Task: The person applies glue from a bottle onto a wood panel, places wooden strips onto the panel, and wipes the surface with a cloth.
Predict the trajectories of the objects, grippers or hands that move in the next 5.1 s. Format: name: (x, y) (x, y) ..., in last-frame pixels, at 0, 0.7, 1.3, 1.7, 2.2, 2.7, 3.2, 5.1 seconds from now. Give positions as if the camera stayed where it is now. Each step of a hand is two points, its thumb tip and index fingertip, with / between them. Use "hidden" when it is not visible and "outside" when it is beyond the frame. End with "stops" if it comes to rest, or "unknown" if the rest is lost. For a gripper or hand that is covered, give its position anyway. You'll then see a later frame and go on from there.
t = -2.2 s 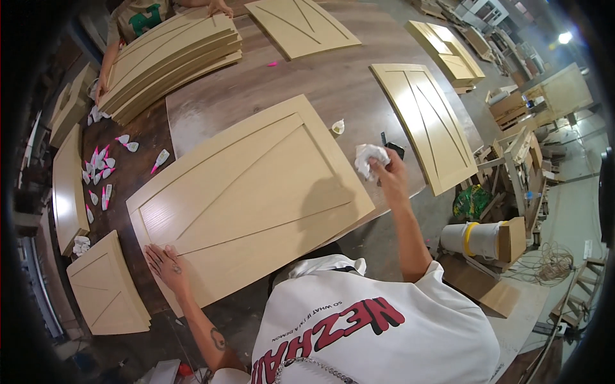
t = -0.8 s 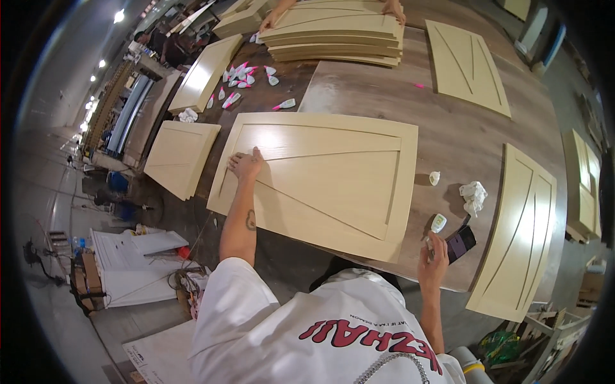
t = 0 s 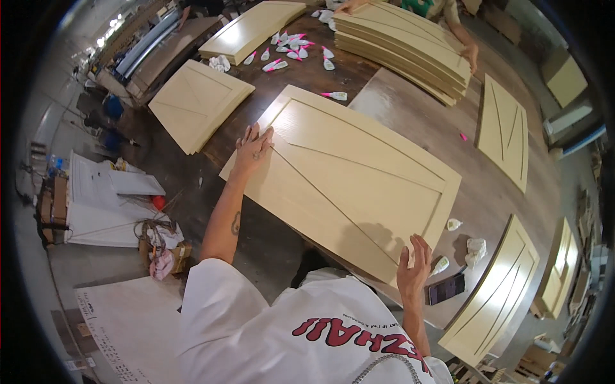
left hand: (270, 143)/(270, 129) (288, 139)/(286, 135) (283, 138)/(284, 132) stops
right hand: (407, 250)/(413, 239) (290, 138)/(310, 101) (290, 142)/(304, 104) stops

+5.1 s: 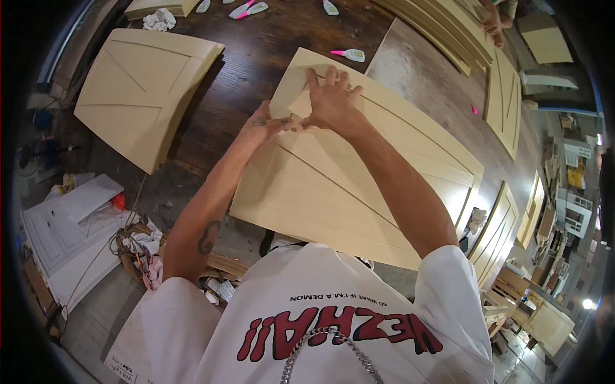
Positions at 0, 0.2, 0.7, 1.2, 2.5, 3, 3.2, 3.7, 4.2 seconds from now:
left hand: (292, 124)/(287, 107) (286, 120)/(289, 109) (297, 128)/(296, 106) (294, 128)/(287, 105) (294, 130)/(286, 101) (290, 128)/(285, 105) (291, 129)/(281, 102) (296, 125)/(281, 101) (295, 121)/(273, 105)

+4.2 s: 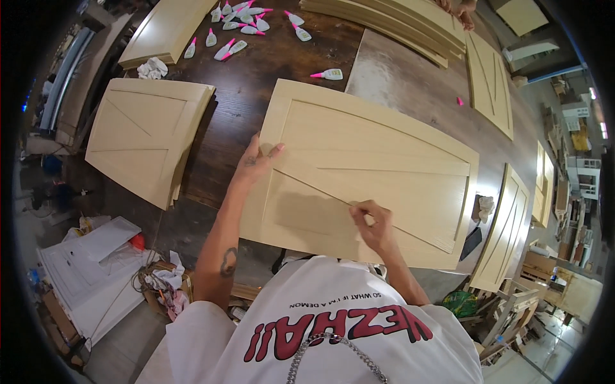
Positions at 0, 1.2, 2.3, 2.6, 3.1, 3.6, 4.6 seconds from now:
wood door panel with diagonal strip: (360, 175) (360, 179) (366, 196) (376, 213) (424, 254) (472, 285) (483, 250)
left hand: (286, 146)/(265, 135) (223, 154)/(227, 159) (293, 260)/(295, 250) (323, 261)/(329, 244) (380, 310)/(385, 288) (460, 302)/(464, 292) (487, 246)/(480, 244)
right hand: (351, 211)/(353, 212) (455, 234)/(463, 235) (448, 252)/(448, 254) (434, 279)/(429, 278) (447, 325)/(442, 323) (459, 352)/(459, 343) (484, 311)/(481, 309)

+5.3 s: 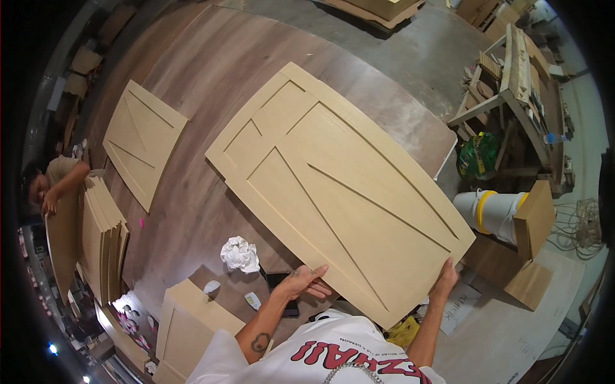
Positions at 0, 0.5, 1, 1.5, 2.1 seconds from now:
wood door panel with diagonal strip: (354, 204) (353, 192) (346, 194) (349, 199) (338, 185)
wood door panel with diagonal strip: (264, 117) (264, 117) (273, 104) (273, 104) (255, 106)
left hand: (326, 266)/(329, 280) (298, 206)/(294, 213) (256, 132)/(268, 109) (258, 133)/(266, 110) (232, 124)/(227, 111)
right hand: (450, 258)/(443, 256) (444, 247)/(438, 243) (439, 249)/(451, 249) (440, 249)/(453, 251) (429, 239)/(442, 240)

